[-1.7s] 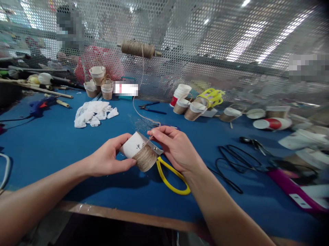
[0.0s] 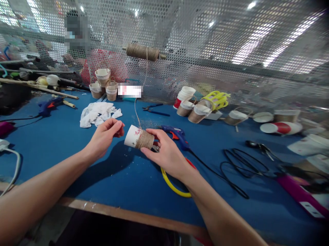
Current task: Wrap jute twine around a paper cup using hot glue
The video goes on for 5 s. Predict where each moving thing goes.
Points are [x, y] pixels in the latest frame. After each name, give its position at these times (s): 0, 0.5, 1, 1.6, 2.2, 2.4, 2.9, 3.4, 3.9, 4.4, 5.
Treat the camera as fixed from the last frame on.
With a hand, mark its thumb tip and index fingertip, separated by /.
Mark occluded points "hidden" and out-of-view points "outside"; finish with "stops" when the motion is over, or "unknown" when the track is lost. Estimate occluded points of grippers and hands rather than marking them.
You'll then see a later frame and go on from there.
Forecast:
blue hot glue gun: [176, 135] [176, 135] [176, 135] [175, 131] [179, 144] [176, 149] [171, 151] [170, 154] [178, 151] [181, 150] [183, 151]
left hand: [123, 123]/[123, 129] [138, 148]/[141, 139] [139, 149]/[139, 140] [138, 150]/[139, 141] [138, 148]/[139, 138] [138, 147]/[139, 138] [137, 147]/[139, 139] [137, 147]/[140, 139] [137, 148]/[137, 138] [135, 150]/[138, 138] [135, 151]/[138, 135]
right hand: [142, 148]/[145, 131] [142, 150]/[142, 133] [140, 149]/[144, 133] [178, 138]/[179, 137] [165, 152]/[164, 152] [163, 155]/[164, 153] [162, 157]/[164, 159] [161, 160]/[165, 163] [165, 157]/[166, 156] [167, 157]/[166, 156] [170, 156]/[167, 157]

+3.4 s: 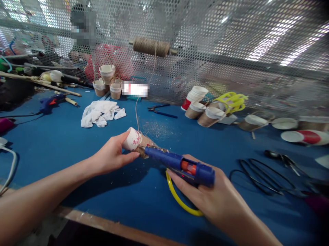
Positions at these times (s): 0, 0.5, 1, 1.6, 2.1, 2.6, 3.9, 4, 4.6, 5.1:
twine-wrapped paper cup: [137, 142] [138, 143] [140, 144] [141, 145] [139, 145] [141, 146] [143, 148] [142, 148] [139, 145] [139, 145]
blue hot glue gun: [180, 165] [189, 162] [193, 162] [195, 163] [191, 167] [196, 162] [195, 157] [196, 159] [187, 168] [191, 165]
left hand: [140, 153]/[144, 144] [140, 155]/[142, 142] [138, 156]/[142, 143] [138, 158]/[142, 140] [139, 157]/[143, 142] [139, 158]/[142, 141] [139, 160]/[141, 146] [139, 160]/[141, 146] [140, 157]/[141, 144] [139, 157]/[140, 143]
right hand: [168, 171]/[172, 175] [173, 168]/[174, 166] [176, 168]/[174, 166] [180, 168]/[176, 167] [178, 174]/[175, 177] [181, 165]/[179, 169] [181, 164]/[177, 169] [180, 168]/[176, 164] [176, 173]/[178, 178] [177, 170]/[177, 170]

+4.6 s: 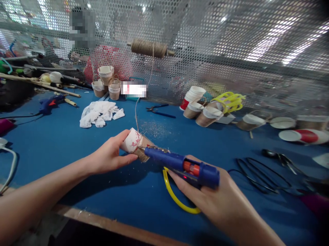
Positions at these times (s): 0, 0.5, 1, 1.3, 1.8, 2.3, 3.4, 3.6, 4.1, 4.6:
twine-wrapped paper cup: [136, 144] [137, 144] [140, 148] [141, 149] [141, 148] [145, 156] [145, 160] [145, 161] [142, 148] [138, 142]
blue hot glue gun: [182, 166] [186, 163] [191, 153] [189, 138] [175, 134] [180, 140] stops
jute twine strand: [136, 113] [136, 113] [136, 113] [136, 113] [136, 113] [145, 117] [153, 115] [150, 115] [140, 113] [131, 114]
left hand: [137, 155]/[138, 143] [137, 156]/[137, 142] [136, 159]/[139, 147] [136, 160]/[138, 150] [136, 159]/[135, 154] [138, 168]/[138, 160] [140, 172]/[144, 160] [140, 173]/[144, 161] [139, 160]/[140, 146] [139, 152]/[141, 142]
right hand: [172, 171]/[174, 176] [173, 168]/[173, 168] [176, 164]/[173, 163] [177, 147]/[183, 157] [177, 133]/[181, 143] [152, 132]/[146, 139] [156, 134]/[155, 139] [154, 135]/[152, 141] [156, 134]/[145, 139] [142, 153]/[145, 135]

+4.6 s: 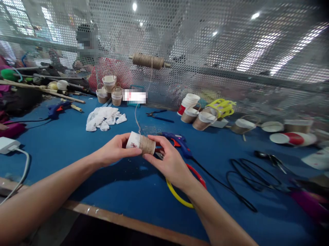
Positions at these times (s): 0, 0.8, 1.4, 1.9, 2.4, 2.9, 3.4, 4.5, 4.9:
twine-wrapped paper cup: [141, 143] [139, 146] [138, 148] [141, 146] [143, 145] [148, 137] [157, 130] [181, 123] [195, 129]
left hand: [142, 152]/[144, 143] [138, 150]/[141, 145] [138, 146]/[139, 146] [140, 142]/[141, 144] [138, 147]/[142, 140] [130, 131]/[131, 132] [137, 160]/[134, 141] outside/[180, 204] outside/[186, 213]
right hand: [145, 153]/[147, 137] [143, 156]/[144, 140] [142, 157]/[143, 141] [145, 151]/[146, 141] [148, 145]/[147, 142] [159, 135]/[152, 137] [168, 129]/[161, 129] [197, 124]/[187, 126] [212, 132]/[201, 131]

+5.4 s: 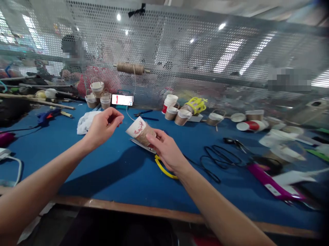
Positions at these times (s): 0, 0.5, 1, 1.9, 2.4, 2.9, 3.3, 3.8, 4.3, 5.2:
twine-wrapped paper cup: [142, 133] [136, 138] [135, 139] [133, 140] [134, 139] [133, 140] [133, 141] [133, 141] [131, 141] [132, 137]
blue hot glue gun: [156, 134] [156, 134] [156, 134] [156, 134] [156, 134] [156, 134] [156, 134] [156, 134] [156, 134] [169, 121]
left hand: [123, 119]/[122, 120] [123, 129]/[122, 129] [122, 129]/[122, 130] [124, 130]/[123, 135] [131, 146]/[131, 141] [130, 144]/[131, 142] [130, 143]/[132, 142] [130, 150]/[135, 141] [132, 151]/[133, 143] [131, 146]/[134, 142]
right hand: [147, 134]/[145, 129] [140, 140]/[140, 134] [139, 142]/[141, 135] [136, 147]/[139, 137] [140, 140]/[138, 140] [141, 138]/[135, 141] [140, 139]/[136, 143] [135, 144]/[137, 140] [131, 150]/[136, 136] [160, 129]/[161, 130]

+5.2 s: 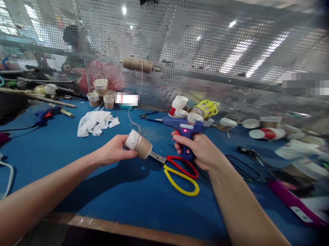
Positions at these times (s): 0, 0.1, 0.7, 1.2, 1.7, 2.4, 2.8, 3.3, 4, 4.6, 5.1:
twine-wrapped paper cup: [139, 144] [138, 144] [132, 144] [131, 144] [130, 143] [132, 145] stops
blue hot glue gun: [183, 128] [177, 135] [163, 154] [162, 156] [160, 160] [166, 156] stops
left hand: [138, 156]/[141, 150] [137, 155]/[140, 149] [134, 154]/[137, 149] [132, 153]/[136, 148] [132, 154]/[137, 149] [133, 155]/[136, 148] stops
right hand: [171, 136]/[172, 137] [166, 143]/[165, 144] [153, 162]/[158, 164] [153, 162]/[157, 166] [154, 163]/[159, 169] [158, 162]/[161, 165] [158, 162]/[161, 166] [159, 163]/[160, 166] [160, 164]/[160, 165] [158, 164]/[162, 169] [160, 163]/[162, 166]

